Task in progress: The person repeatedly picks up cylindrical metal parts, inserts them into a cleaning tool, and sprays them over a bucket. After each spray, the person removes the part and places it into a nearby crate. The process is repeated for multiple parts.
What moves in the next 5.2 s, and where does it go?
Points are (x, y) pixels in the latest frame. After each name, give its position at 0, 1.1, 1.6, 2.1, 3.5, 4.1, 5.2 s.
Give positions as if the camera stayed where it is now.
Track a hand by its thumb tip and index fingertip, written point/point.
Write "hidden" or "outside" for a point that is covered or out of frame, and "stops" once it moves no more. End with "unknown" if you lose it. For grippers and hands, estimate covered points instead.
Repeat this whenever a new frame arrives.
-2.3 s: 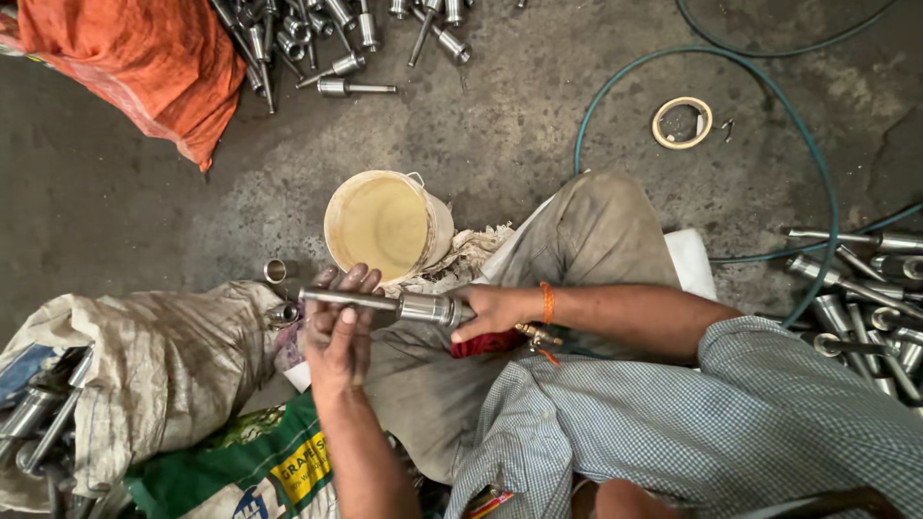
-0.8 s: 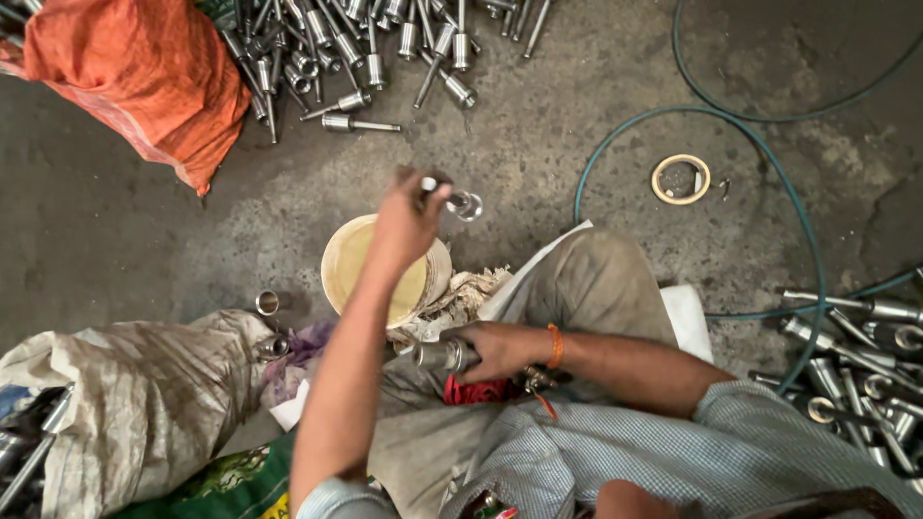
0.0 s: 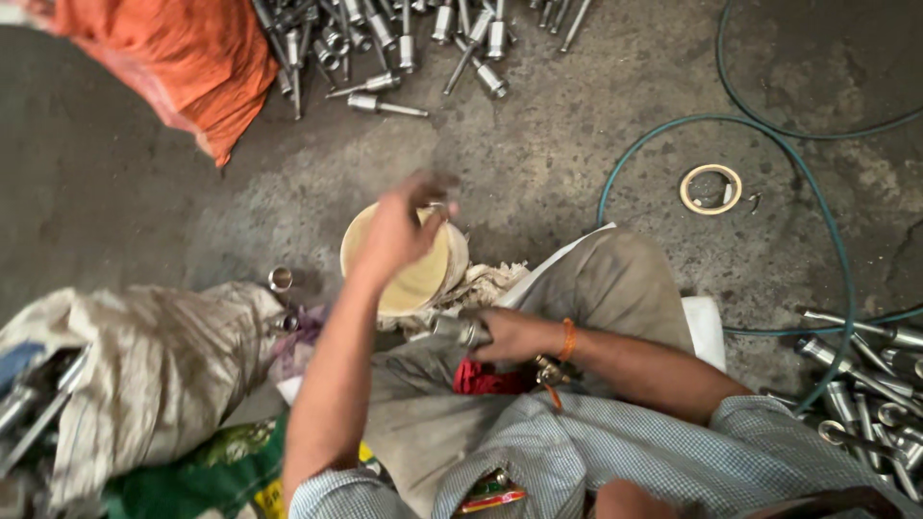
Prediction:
metal air nozzle tool with valve and hose: (473, 333) (473, 325) (461, 401) (450, 452) (478, 477) (478, 477) (482, 406)
cylindrical steel part with stem: hidden outside outside outside (381, 506) (381, 509) (402, 389)
left hand: (456, 207)/(454, 181) outside outside outside outside outside (383, 435)/(374, 384)
right hand: (473, 360)/(457, 325) (475, 342)/(473, 338) (462, 426)/(465, 415) (456, 484)/(440, 443) (486, 512)/(467, 479) (486, 509)/(466, 479) (472, 448)/(452, 407)

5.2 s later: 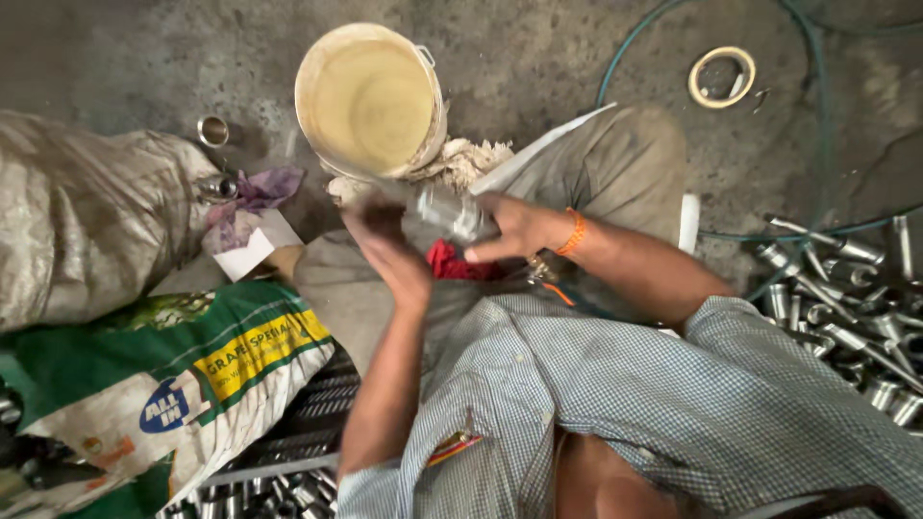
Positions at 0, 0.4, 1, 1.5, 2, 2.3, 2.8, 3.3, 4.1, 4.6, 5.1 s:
metal air nozzle tool with valve and hose: (483, 223) (501, 142) (524, 185) (489, 186) (438, 157) (415, 152) (408, 141) (408, 114) (422, 78) (407, 79) (396, 81)
cylindrical steel part with stem: (404, 195) (485, 35) (468, 96) (424, 109) (369, 97) (350, 98) (343, 97) (339, 88) (355, 81) (349, 88) (343, 91)
left hand: (387, 230)/(373, 187) (537, 264)/(531, 237) (503, 186)/(522, 163) (437, 157)/(476, 171) (392, 126)/(450, 120) (367, 123)/(437, 119) (350, 116)/(440, 107) (347, 103)/(424, 86) (402, 112)/(445, 97) (398, 109)/(441, 95) (388, 103)/(429, 87)
right hand: (472, 260)/(450, 226) (477, 156)/(485, 152) (514, 209)/(504, 211) (545, 212)/(537, 186) (486, 222)/(457, 161) (463, 229)/(436, 158) (449, 206)/(437, 142) (451, 133)/(448, 104) (460, 37)/(428, 88) (449, 44)/(434, 74) (439, 47)/(428, 78)

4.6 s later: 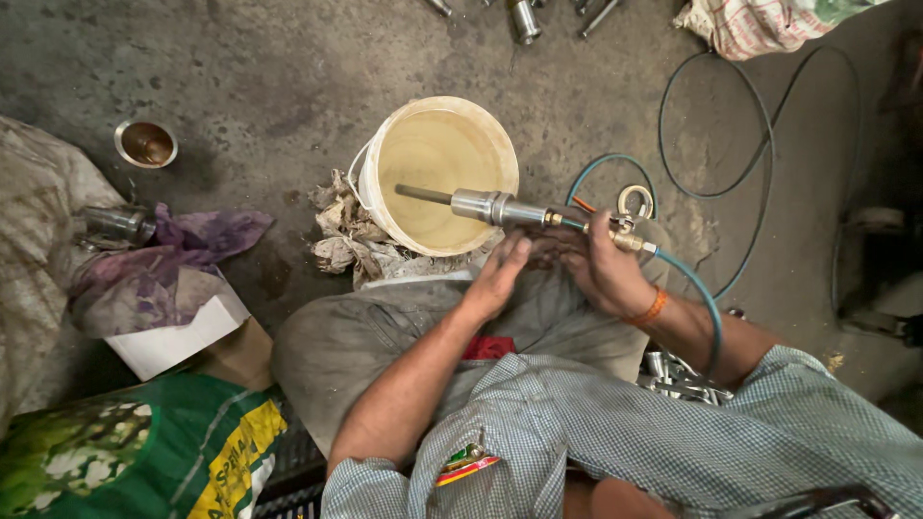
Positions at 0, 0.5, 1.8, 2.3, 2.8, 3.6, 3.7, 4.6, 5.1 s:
metal air nozzle tool with valve and hose: (525, 213) (516, 213) (557, 344) (639, 413) (516, 311) (528, 322) (538, 324) (559, 290) (587, 272)
cylindrical steel part with stem: (447, 199) (441, 201) (507, 284) (655, 399) (518, 302) (554, 299) (520, 299) (575, 249) (611, 180)
left hand: (525, 242)/(545, 231) (525, 237)/(547, 226) (527, 308)/(550, 314) (687, 440)/(671, 390) (552, 289)/(539, 285) (578, 347)/(549, 289) (551, 334)/(520, 285) (606, 302)/(542, 242) (639, 222)/(605, 185)
right hand: (601, 210)/(549, 215) (586, 207)/(538, 215) (603, 366)/(617, 341) (606, 421)/(576, 409) (517, 327)/(512, 298) (530, 354)/(507, 339) (535, 359)/(513, 330) (556, 310)/(548, 272) (584, 293)/(582, 248)

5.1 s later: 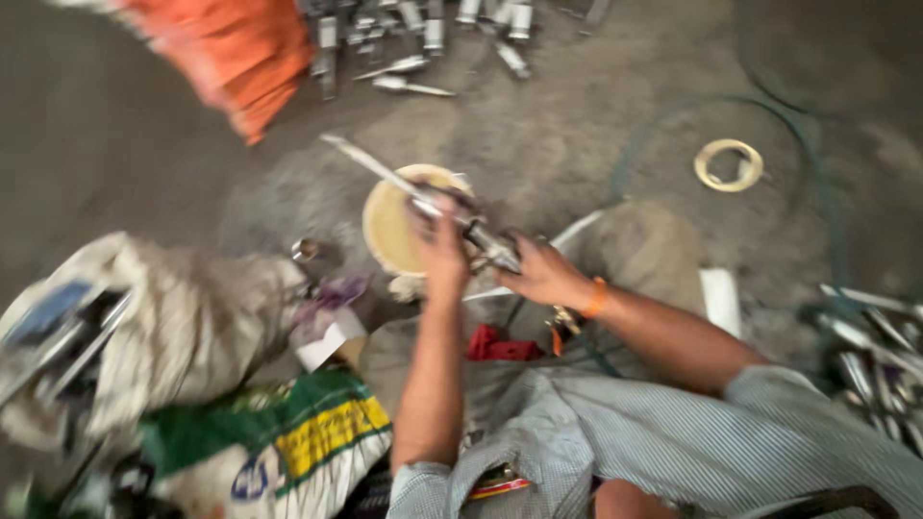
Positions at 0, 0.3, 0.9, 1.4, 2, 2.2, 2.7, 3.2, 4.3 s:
metal air nozzle tool with valve and hose: (505, 257) (566, 182) (558, 164) (624, 140) (635, 115) (625, 120) (561, 198) (521, 367) (528, 391)
cylindrical steel part with stem: (404, 185) (511, 155) hidden hidden hidden hidden hidden hidden hidden
cylindrical steel part with stem: hidden hidden hidden hidden outside outside outside outside (436, 411)
left hand: (450, 205)/(432, 186) (531, 170)/(526, 172) outside (409, 442)/(390, 407) outside outside outside outside (376, 421)/(381, 425)
right hand: (498, 276)/(498, 237) (544, 193)/(553, 168) (538, 178)/(548, 159) (602, 166)/(614, 157) (618, 103)/(632, 124) (605, 119)/(621, 134) (550, 218)/(566, 221) (525, 395)/(498, 355) (537, 417)/(516, 391)

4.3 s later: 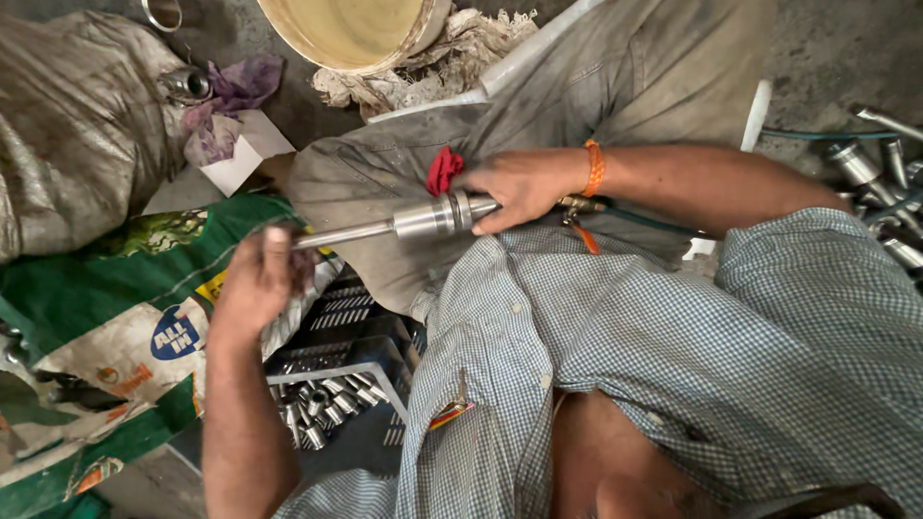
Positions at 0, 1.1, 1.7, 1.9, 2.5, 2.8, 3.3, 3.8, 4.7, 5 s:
metal air nozzle tool with valve and hose: (479, 208) (479, 194) (459, 149) (472, 157) outside outside (562, 81) (484, 71) (438, 20) (438, 18)
cylindrical steel part with stem: (372, 229) (371, 206) (340, 146) (345, 129) outside outside outside outside outside outside
left hand: (300, 241)/(308, 243) (299, 214)/(308, 226) (308, 177)/(326, 109) (317, 142)/(373, 89) (565, 168)/(558, 141) (554, 98)/(546, 99) (533, 83)/(565, 58) (428, 18)/(473, 36) outside outside
right hand: (486, 236)/(465, 206) (480, 221)/(462, 186) (466, 175)/(456, 122) (467, 186)/(467, 156) outside (542, 7)/outside (557, 127)/(552, 114) (537, 120)/(529, 72) (504, 75)/(463, 27) (510, 61)/(473, 24)

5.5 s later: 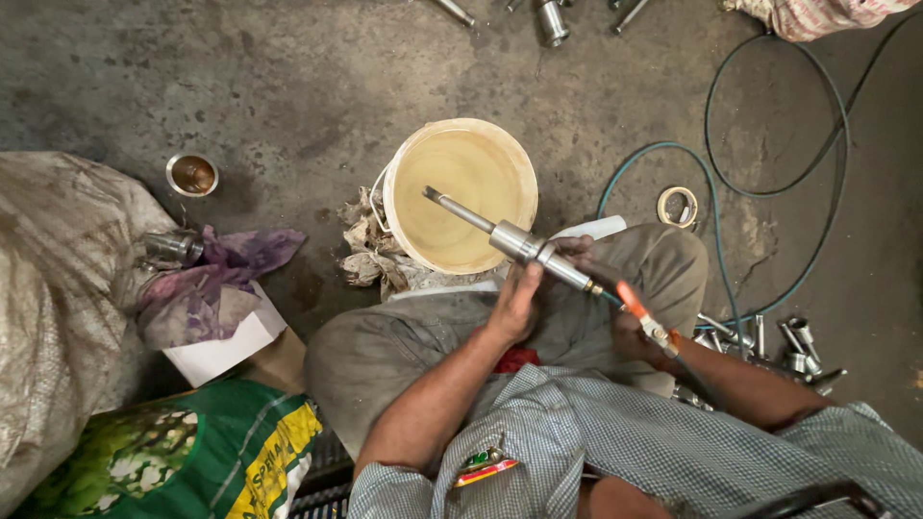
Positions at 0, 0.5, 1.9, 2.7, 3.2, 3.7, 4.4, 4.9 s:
metal air nozzle tool with valve and hose: (568, 271) (569, 252) (536, 224) (529, 222) (551, 303) (545, 358) (586, 344) (585, 362)
cylindrical steel part with stem: (482, 223) (478, 217) (462, 204) (462, 202) (480, 240) (479, 305) (585, 302) (602, 340)
left hand: (535, 264)/(575, 243) (546, 273)/(566, 235) (548, 269)/(557, 233) (545, 273)/(557, 243) (491, 256)/(538, 263) (501, 326)/(535, 326) (615, 312)/(604, 302) (627, 373)/(613, 331)
right hand: (617, 322)/(584, 270) (647, 276)/(581, 245) (611, 228)/(559, 221) (599, 231)/(550, 229) (572, 355)/(573, 312) (608, 364)/(618, 343) (584, 369)/(563, 363) (587, 383)/(567, 382)

